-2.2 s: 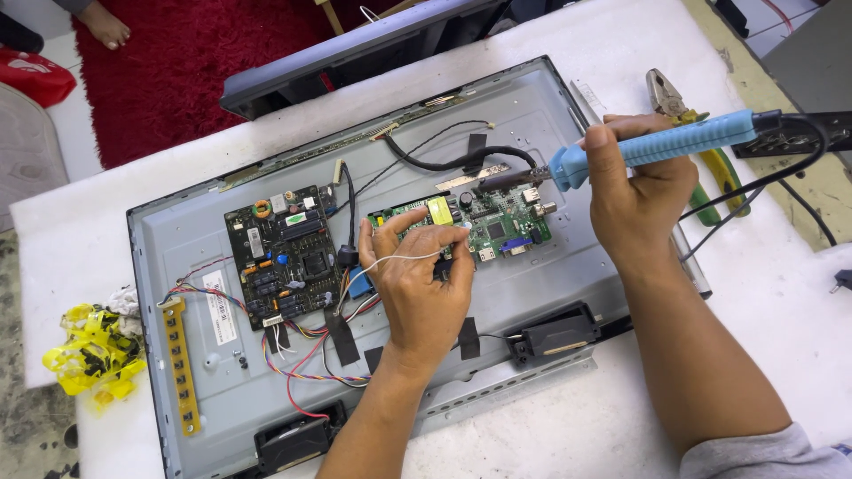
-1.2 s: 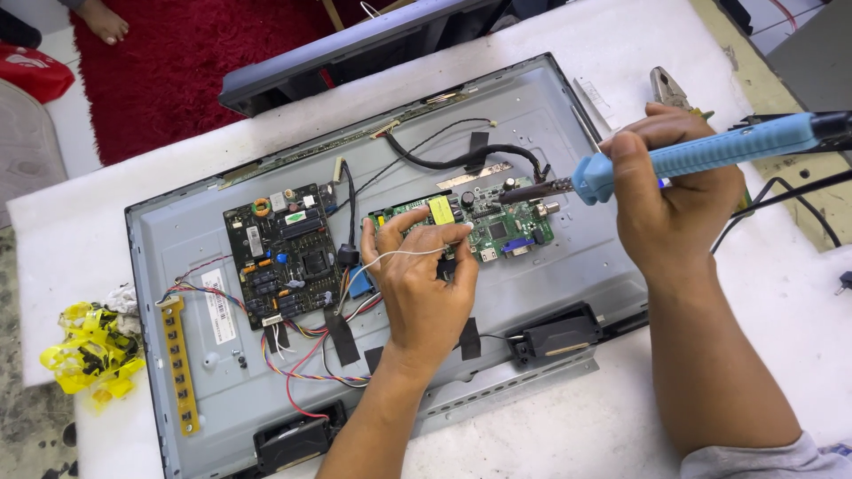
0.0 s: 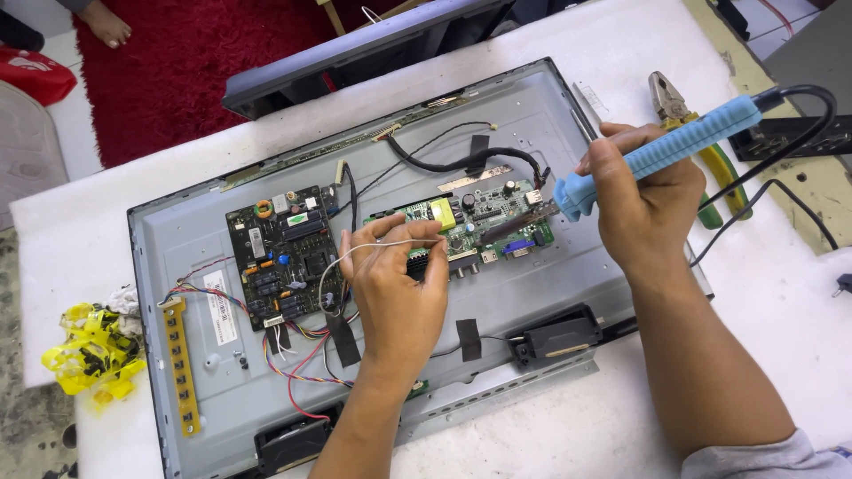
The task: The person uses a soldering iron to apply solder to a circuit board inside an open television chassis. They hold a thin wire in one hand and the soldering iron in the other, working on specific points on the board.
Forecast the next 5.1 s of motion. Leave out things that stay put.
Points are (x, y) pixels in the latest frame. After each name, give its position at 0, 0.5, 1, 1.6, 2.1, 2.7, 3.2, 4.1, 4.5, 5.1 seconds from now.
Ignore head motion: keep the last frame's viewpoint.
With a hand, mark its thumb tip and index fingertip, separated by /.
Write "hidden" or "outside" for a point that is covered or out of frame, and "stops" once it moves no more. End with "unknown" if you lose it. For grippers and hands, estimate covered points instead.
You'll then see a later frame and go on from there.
blue soldering iron: (639, 162) (656, 157) (675, 152) (658, 163) (660, 164) (672, 160) (669, 161) (661, 161) (668, 160) (654, 163)
thin silver solder wire: (365, 245) (359, 249) (388, 254) (390, 255) (391, 257) (390, 260) (392, 259) (390, 257) (387, 256) (395, 256)
left hand: (439, 247)/(443, 240) (435, 243)/(439, 235) (473, 245)/(474, 245) (465, 245)/(470, 241) (459, 246)/(468, 239) (461, 246)/(470, 239) (468, 246)/(474, 243) (464, 246)/(470, 240) (456, 244)/(463, 238) (474, 247)/(478, 246)
right hand: (600, 140)/(585, 166) (617, 135)/(599, 159) (639, 127)/(623, 150) (619, 139)/(604, 165) (621, 138)/(607, 162) (631, 135)/(614, 159) (633, 135)/(616, 157) (625, 135)/(607, 160) (631, 134)/(611, 158) (618, 137)/(598, 165)

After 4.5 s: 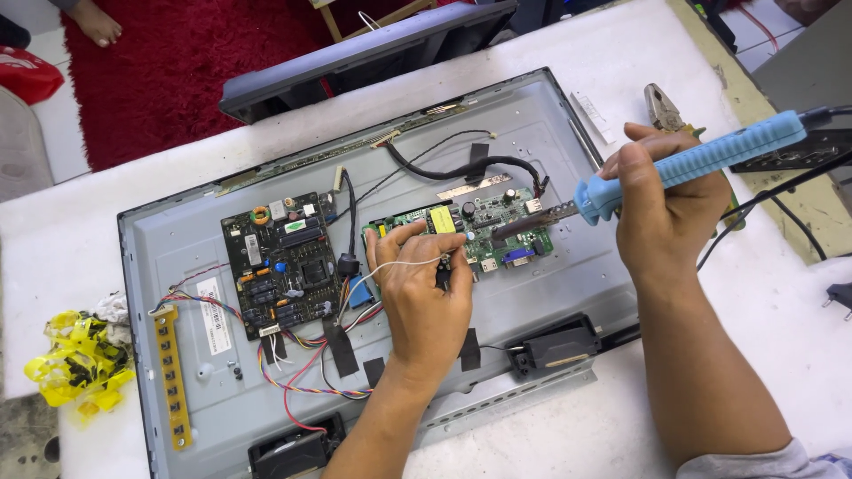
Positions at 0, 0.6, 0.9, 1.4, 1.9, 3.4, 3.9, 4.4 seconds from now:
blue soldering iron: (670, 170) (656, 173) (660, 172) (656, 172) (661, 170) (651, 247) (650, 218) (659, 207)
left hand: (456, 251)/(463, 246) (474, 254)/(479, 253) (459, 252)/(469, 248) stops
right hand: (634, 145)/(612, 168) (620, 147)/(599, 175) (625, 145)/(606, 171) (620, 147)/(604, 174) (625, 145)/(610, 169) (591, 215)/(603, 235) (605, 191)/(611, 212) (616, 176)/(617, 196)

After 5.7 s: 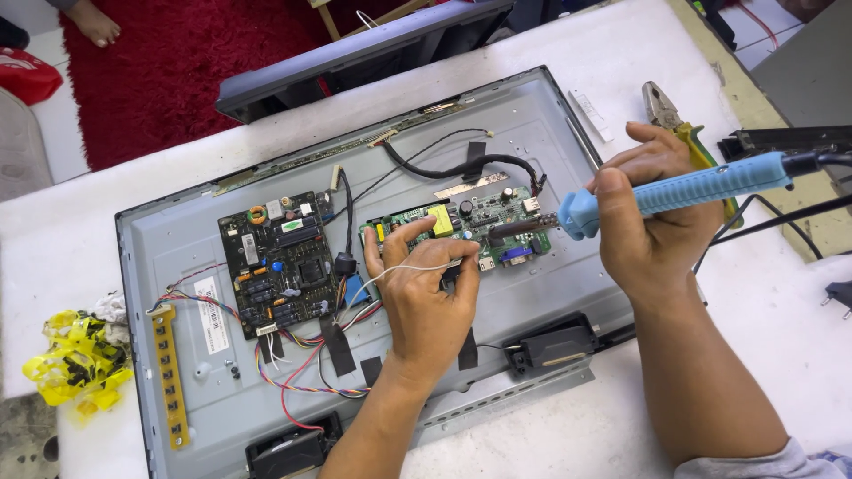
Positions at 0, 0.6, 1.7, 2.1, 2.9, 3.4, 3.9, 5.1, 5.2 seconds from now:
blue soldering iron: (652, 197) (645, 200) (663, 193) (661, 192) (651, 195) (658, 191) (639, 195) (635, 212) (638, 213)
thin silver solder wire: (390, 267) (392, 269) (387, 266) (391, 268) (393, 272) (389, 270) (343, 274) (364, 263) (365, 262)
left hand: (470, 252)/(475, 257) (470, 254)/(476, 256) (457, 252)/(468, 246) (461, 253)/(471, 252) (468, 253)/(475, 253) (459, 252)/(466, 248) (423, 262)/(424, 253) (437, 255)/(441, 247) (437, 254)/(442, 245)
right hand: (609, 169)/(607, 191) (600, 173)/(601, 193) (621, 161)/(611, 185) (617, 161)/(609, 184) (606, 167)/(599, 190) (615, 160)/(606, 185) (604, 172)/(592, 189) (593, 183)/(590, 204) (597, 184)/(594, 204)

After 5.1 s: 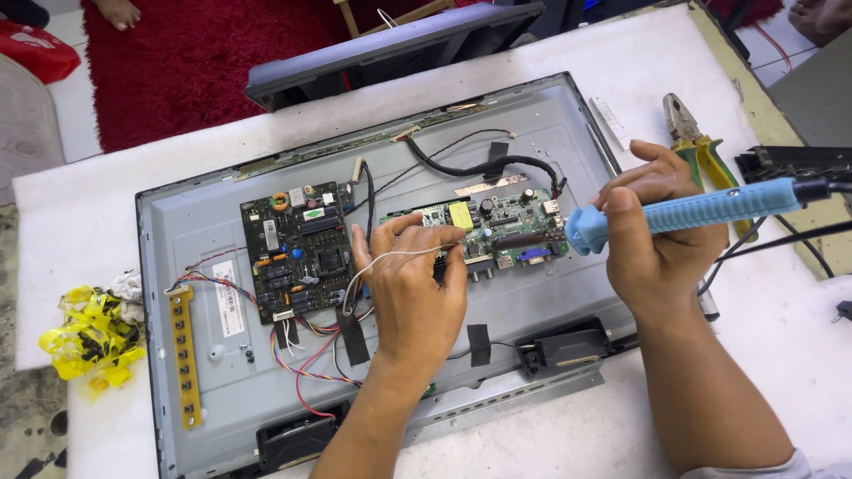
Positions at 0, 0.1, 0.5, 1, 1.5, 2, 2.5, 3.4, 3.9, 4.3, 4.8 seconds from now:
blue soldering iron: (662, 217) (666, 217) (669, 220) (659, 218) (655, 226) (657, 237) (652, 252) (661, 240) (658, 238) (662, 236) (670, 230)
right hand: (622, 186)/(617, 207) (626, 187)/(621, 207) (629, 192)/(627, 206) (618, 193)/(614, 208) (610, 199)/(612, 219) (608, 213)/(615, 228) (600, 226)/(601, 245) (614, 213)/(616, 229) (610, 213)/(617, 223) (613, 215)/(619, 222) (624, 205)/(627, 220)

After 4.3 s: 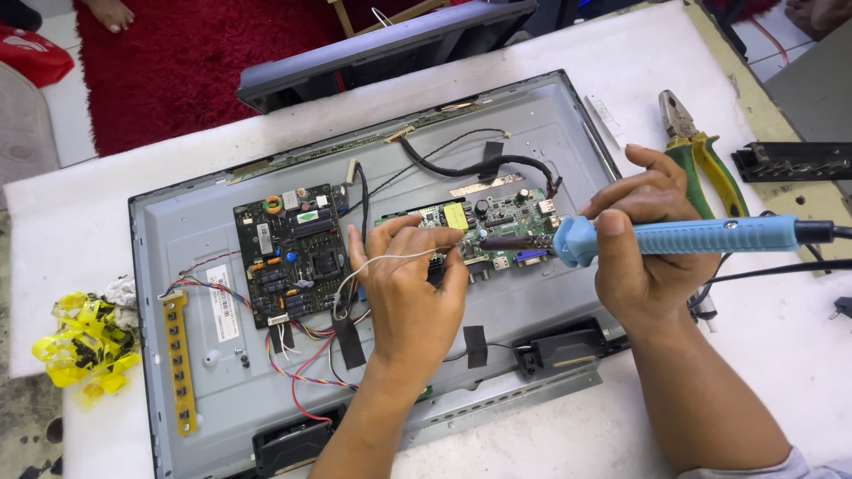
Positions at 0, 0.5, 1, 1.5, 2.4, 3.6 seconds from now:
blue soldering iron: (656, 237) (665, 230) (675, 226) (624, 229) (704, 191) (681, 154)
left hand: (453, 254)/(461, 244) (455, 252)/(461, 245) (459, 253)/(466, 246) (437, 246)/(444, 237) (451, 248)/(462, 239) (460, 249)/(468, 244)
right hand: (606, 215)/(613, 222) (618, 205)/(621, 220) (632, 200)/(633, 210) (575, 210)/(583, 219) (669, 161)/(656, 179) (664, 122)/(645, 142)

